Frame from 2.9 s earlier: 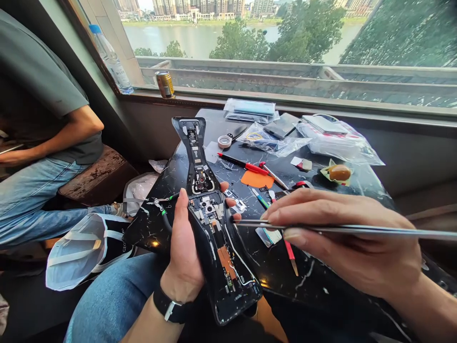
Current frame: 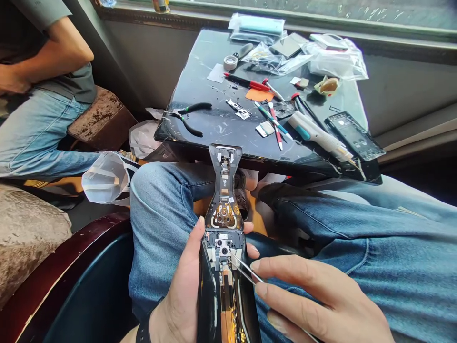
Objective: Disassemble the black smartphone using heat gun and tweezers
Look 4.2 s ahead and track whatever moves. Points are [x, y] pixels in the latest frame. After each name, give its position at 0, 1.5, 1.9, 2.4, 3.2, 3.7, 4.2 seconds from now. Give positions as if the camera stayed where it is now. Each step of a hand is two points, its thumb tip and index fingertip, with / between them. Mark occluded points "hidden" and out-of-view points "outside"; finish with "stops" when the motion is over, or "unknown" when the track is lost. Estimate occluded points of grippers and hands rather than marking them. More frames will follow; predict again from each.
opened black smartphone: [225, 248] [227, 247] [224, 240] [224, 239] [225, 237] stops
silver metal tweezers: [275, 301] [285, 298] [273, 294] [273, 296] [259, 283] [272, 282] [294, 297]
left hand: [209, 221]/[247, 225] [211, 220]/[243, 221] [204, 217]/[237, 214] [205, 214]/[238, 212] [204, 214]/[234, 211] [208, 213]/[242, 212] [209, 213]/[243, 211]
right hand: [268, 293]/[254, 288] [276, 342]/[258, 282] [261, 297]/[246, 275] [268, 296]/[249, 276] [258, 286]/[243, 269] [271, 285]/[251, 265] [279, 284]/[260, 263]

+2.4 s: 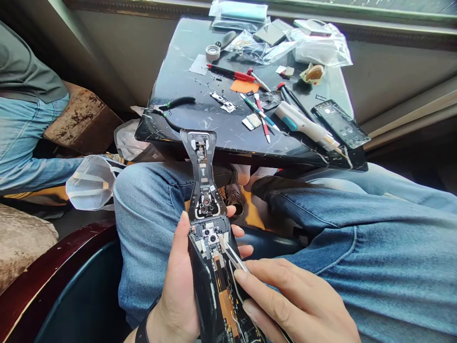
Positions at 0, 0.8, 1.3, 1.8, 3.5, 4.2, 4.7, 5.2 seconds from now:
opened black smartphone: [213, 239] [214, 237] [219, 237] [218, 236] [223, 240] stops
silver metal tweezers: [261, 296] [247, 284] [261, 281] [282, 295] [262, 284] [256, 290] [251, 290] [263, 286]
left hand: [193, 215]/[226, 210] [192, 215]/[223, 209] [195, 214]/[231, 210] [197, 214]/[232, 209] [203, 214]/[241, 212] [201, 216]/[235, 214] stops
right hand: [255, 297]/[236, 277] [246, 287]/[231, 271] [261, 284]/[239, 266] [267, 283]/[246, 263] [246, 276]/[237, 280] [252, 297]/[232, 286] [258, 294]/[229, 283] [253, 277]/[239, 276]

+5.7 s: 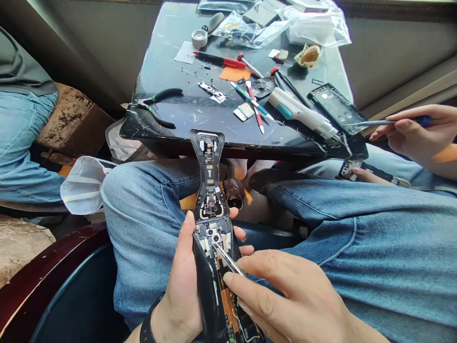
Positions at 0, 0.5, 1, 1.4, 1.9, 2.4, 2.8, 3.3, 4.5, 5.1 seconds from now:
silver metal tweezers: [251, 288] [250, 288] [249, 286] [249, 286] [268, 295] [270, 292] [255, 286] [276, 291] [308, 246] [309, 250]
small phone camera module: [215, 235] [215, 235] [215, 235] [215, 235] [215, 235] [215, 235] [215, 235] [215, 235] [215, 235] [223, 242]
left hand: [195, 216]/[231, 212] [196, 216]/[231, 212] [196, 215]/[231, 211] [199, 217]/[232, 214] [199, 217]/[234, 212] [197, 212]/[237, 209] [195, 214]/[233, 210] [197, 215]/[233, 210] [203, 208]/[238, 210] [203, 210]/[246, 214]
right hand: [243, 285]/[225, 279] [247, 286]/[228, 281] [247, 287]/[227, 280] [243, 286]/[227, 280] [264, 288]/[236, 277] [255, 277]/[236, 270] [255, 284]/[233, 279] [270, 286]/[239, 264] [269, 230]/[250, 234] [272, 237]/[254, 248]

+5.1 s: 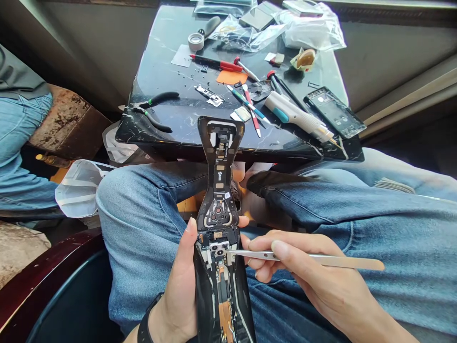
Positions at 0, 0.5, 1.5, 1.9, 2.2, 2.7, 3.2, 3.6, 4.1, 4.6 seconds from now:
silver metal tweezers: [305, 258] [309, 257] [335, 302] [335, 302] [333, 301] [332, 300] [333, 300] [324, 286] [308, 262] [302, 263]
small phone camera module: [218, 250] [221, 250] [222, 271] [221, 270] [220, 267] [220, 268] [221, 271] [223, 257] [224, 255] [225, 261]
left hand: [198, 216]/[243, 219] [201, 216]/[250, 223] [205, 219]/[252, 227] [205, 218]/[252, 227] [204, 218]/[253, 227] [204, 218]/[252, 229] [204, 219]/[253, 231] stops
right hand: [268, 244]/[250, 255] [268, 240]/[250, 257] [277, 295]/[248, 291] [274, 288]/[248, 286] [274, 285]/[251, 288] [275, 287]/[253, 292] [276, 287]/[253, 290] [274, 274]/[251, 271] [270, 251]/[255, 257] [269, 257]/[258, 271]

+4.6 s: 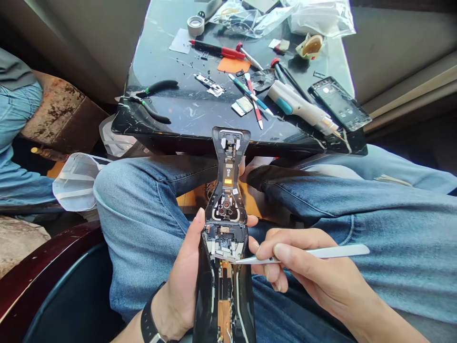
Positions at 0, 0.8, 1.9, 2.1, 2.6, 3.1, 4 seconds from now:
opened black smartphone: [225, 242] [222, 241] [153, 174] [159, 168] [165, 159] [180, 144] [182, 138]
silver metal tweezers: [303, 255] [299, 250] [240, 92] [244, 96] [243, 77] [238, 77] [237, 65]
small phone camera module: [225, 253] [228, 255] [195, 117] [201, 118] [199, 110] [194, 106] hidden
left hand: [206, 210]/[256, 221] [205, 213]/[249, 221] [135, 154]/[164, 144] [143, 153]/[170, 144] [149, 141]/[177, 135] [159, 122]/[192, 117] [159, 110]/[193, 108]
right hand: [270, 249]/[258, 263] [270, 239]/[257, 254] [211, 83]/[209, 94] [215, 87]/[214, 99] [212, 62]/[211, 91] [207, 57]/[206, 91] [198, 42]/[201, 84]

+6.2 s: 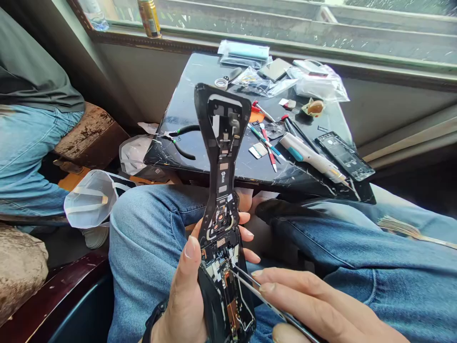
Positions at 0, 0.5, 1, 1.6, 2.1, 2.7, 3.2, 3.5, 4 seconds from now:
opened black smartphone: [221, 243] [238, 257] [251, 263] [253, 273] [249, 271] [246, 272] [250, 273] [246, 272] [246, 275]
silver metal tweezers: hidden [347, 271] [330, 273] [298, 257] [291, 246] [282, 244] [285, 248] [283, 246] [280, 246]
left hand: [193, 232]/[232, 219] [205, 245]/[250, 241] [220, 265]/[255, 249] [232, 263]/[261, 257] [231, 252]/[261, 256] [229, 248]/[260, 267] [236, 251]/[258, 274] [231, 248]/[257, 269] [232, 248]/[266, 268]

